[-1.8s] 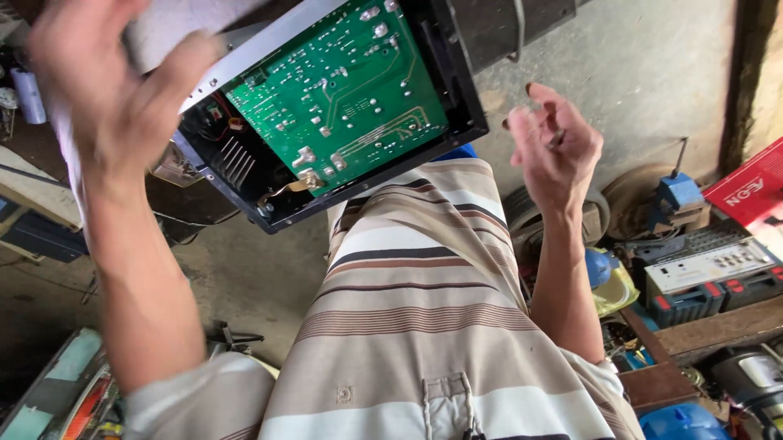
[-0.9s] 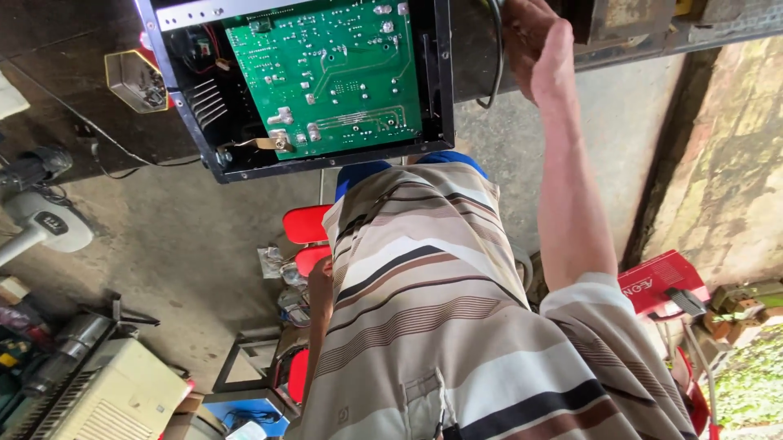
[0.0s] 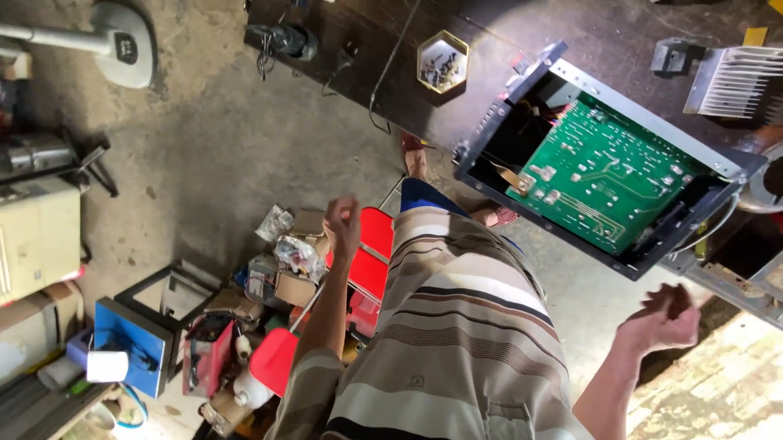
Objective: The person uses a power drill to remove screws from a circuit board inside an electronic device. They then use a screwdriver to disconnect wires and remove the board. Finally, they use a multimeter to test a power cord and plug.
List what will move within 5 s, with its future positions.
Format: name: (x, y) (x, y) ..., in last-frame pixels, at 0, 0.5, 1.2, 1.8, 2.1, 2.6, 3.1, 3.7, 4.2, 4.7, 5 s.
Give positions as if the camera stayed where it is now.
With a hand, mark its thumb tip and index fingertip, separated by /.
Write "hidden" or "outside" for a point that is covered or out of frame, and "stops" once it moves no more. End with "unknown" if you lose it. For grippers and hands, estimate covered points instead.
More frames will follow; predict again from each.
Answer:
red digital multimeter: hidden hidden hidden hidden hidden hidden hidden (413, 249) (273, 149) (363, 60) (353, 40)
red-tipped test probe with red lead: hidden hidden hidden hidden hidden hidden hidden hidden (442, 255) (377, 223) (379, 209)
left hand: (356, 200)/(356, 197) (332, 109)/(336, 103) (285, 140)/(290, 144) (210, 79)/(213, 85) (221, 96)/(222, 103) (387, 172)/(387, 173) (450, 138)/(448, 134) (405, 244)/(420, 236) (301, 179)/(283, 156) (379, 84)/(347, 39) (337, 183)/(350, 162)
right hand: (686, 300)/(678, 287) (488, 259)/(494, 251) (464, 229)/(463, 230) (405, 217)/(405, 221) (394, 222)/(398, 228) (436, 193)/(436, 199) (440, 189)/(440, 192) (410, 206)/(422, 199) (442, 241)/(441, 255) (365, 219)/(364, 217) (362, 217)/(360, 216)

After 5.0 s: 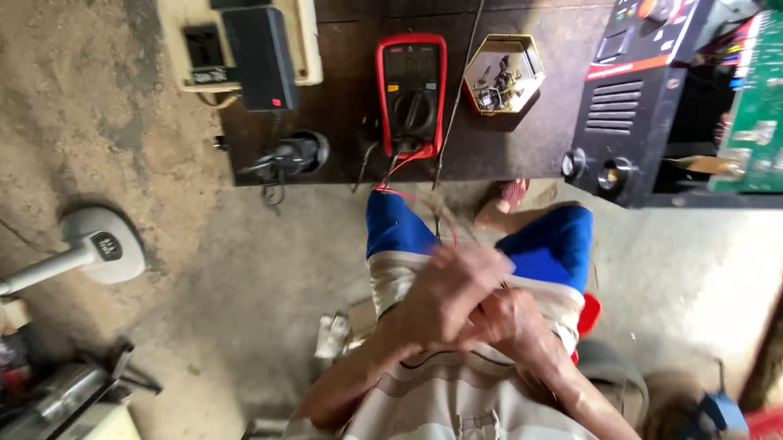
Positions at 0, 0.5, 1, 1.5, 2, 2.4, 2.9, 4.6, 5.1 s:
red-tipped test probe with red lead: (502, 291) (593, 358) (538, 422) (499, 290) (438, 85) (330, 167) (473, 372) (495, 324) (466, 319)
black test probe with black lead: hidden (548, 274) (486, 367) hidden hidden hidden (480, 327) (481, 299) (466, 297)
black cylindrical work lamp: hidden hidden hidden hidden (377, 68) (266, 79) (266, 79) hidden hidden
left hand: (495, 313)/(483, 268) (354, 403)/(331, 402) (425, 117)/(414, 108) (419, 112)/(421, 99) (416, 124)/(426, 106) (396, 173)/(396, 131) (436, 341)/(460, 286) unknown
right hand: (485, 312)/(484, 313) (627, 328)/(589, 334) outside outside (415, 101)/(425, 138) (309, 154)/(273, 73) outside (370, 422)/(394, 376) outside/(357, 415)

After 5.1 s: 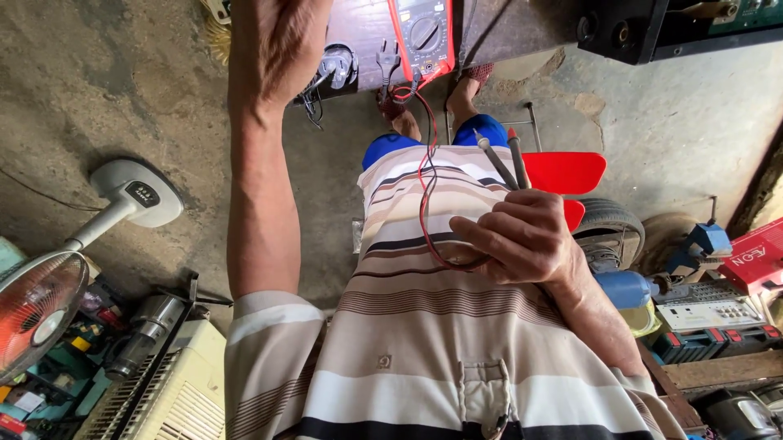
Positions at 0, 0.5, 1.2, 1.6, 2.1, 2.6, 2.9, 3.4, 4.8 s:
red-tipped test probe with red lead: (516, 159) (498, 165) (449, 199) (454, 201) (437, 211) (360, 174) (311, 150) (304, 122) (314, 119)
black test probe with black lead: (495, 163) (471, 171) (441, 137) (452, 176) (464, 219) (525, 143) (398, 131) (340, 109) (340, 108)
right hand: (467, 248)/(453, 229) (460, 276)/(444, 248) (462, 281)/(457, 229) (470, 278)/(445, 215) (461, 210)/(463, 196) (528, 200)/(526, 218) (412, 174)/(396, 164) (361, 148)/(342, 136) (359, 143)/(345, 134)

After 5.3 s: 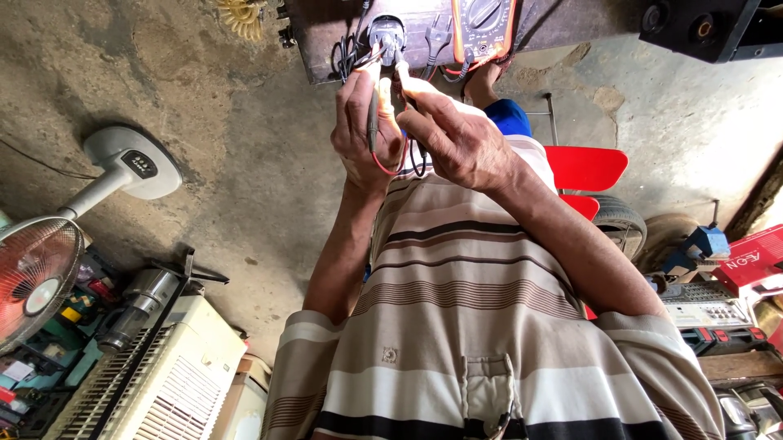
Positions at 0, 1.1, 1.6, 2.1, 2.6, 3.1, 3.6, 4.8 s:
red digital multimeter: (483, 23) (483, 23) (483, 23) (483, 23) (483, 23) (483, 23) (483, 23) outside
red-tipped test probe with red lead: (373, 98) (377, 96) (378, 98) (379, 99) (380, 100) (380, 98) (382, 95) (592, 161)
black test probe with black lead: (403, 88) (405, 88) (402, 90) (403, 90) (404, 89) (403, 89) (406, 89) (566, 127)
left hand: (377, 97)/(374, 76) (398, 135)/(377, 81) (382, 117)/(372, 77) (381, 112)/(375, 83) (382, 112)/(372, 79) (386, 112)/(377, 84) (391, 113)/(384, 87) (508, 7)/outside
right hand: (416, 130)/(404, 114) (425, 130)/(403, 116) (421, 137)/(395, 120) (417, 140)/(393, 120) (417, 142)/(393, 123) (415, 137)/(392, 122) (413, 140)/(401, 128) (581, 163)/(572, 148)

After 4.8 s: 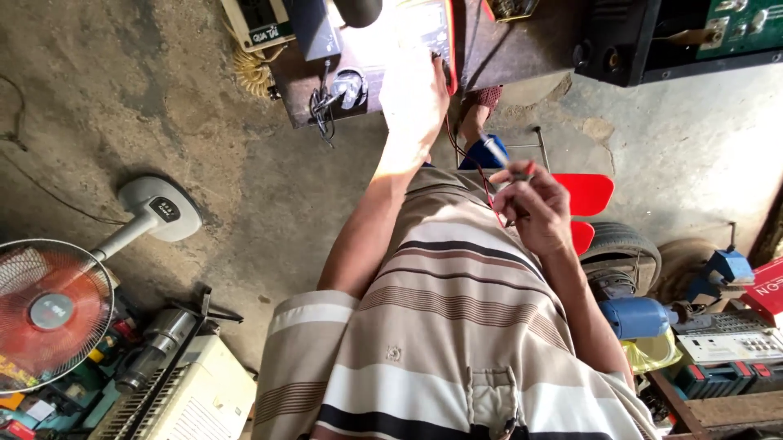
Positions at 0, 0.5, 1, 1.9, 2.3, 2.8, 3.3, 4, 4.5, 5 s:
red digital multimeter: (422, 44) (431, 40) (441, 36) (534, 101) (531, 82) (527, 57) (527, 57) (527, 57) hidden hidden
red-tipped test probe with red lead: (524, 181) (526, 167) (548, 161) (593, 124) (562, 131) (568, 96) (575, 57) hidden hidden hidden
black test probe with black lead: (497, 153) (508, 160) (541, 155) (590, 118) (567, 118) (573, 88) (580, 53) hidden hidden hidden
left hand: (439, 59)/(418, 47) (429, 51)/(433, 69) (464, 61)/(411, 30) (558, 110)/(528, 88) (542, 48)/(523, 32) (519, 138)/(509, 124) (458, 170)/(432, 153) (408, 117)/(394, 126) (411, 150)/(413, 153) (330, 203)/(330, 192)
right hand: (515, 183)/(507, 171) (518, 186)/(510, 178) (546, 185)/(538, 178) (584, 132)/(590, 115) (562, 146)/(570, 127) (581, 29)/(578, 20) (575, 73)/(590, 55) (587, 91)/(596, 75) (547, 136)/(551, 124) (402, 177)/(398, 166)

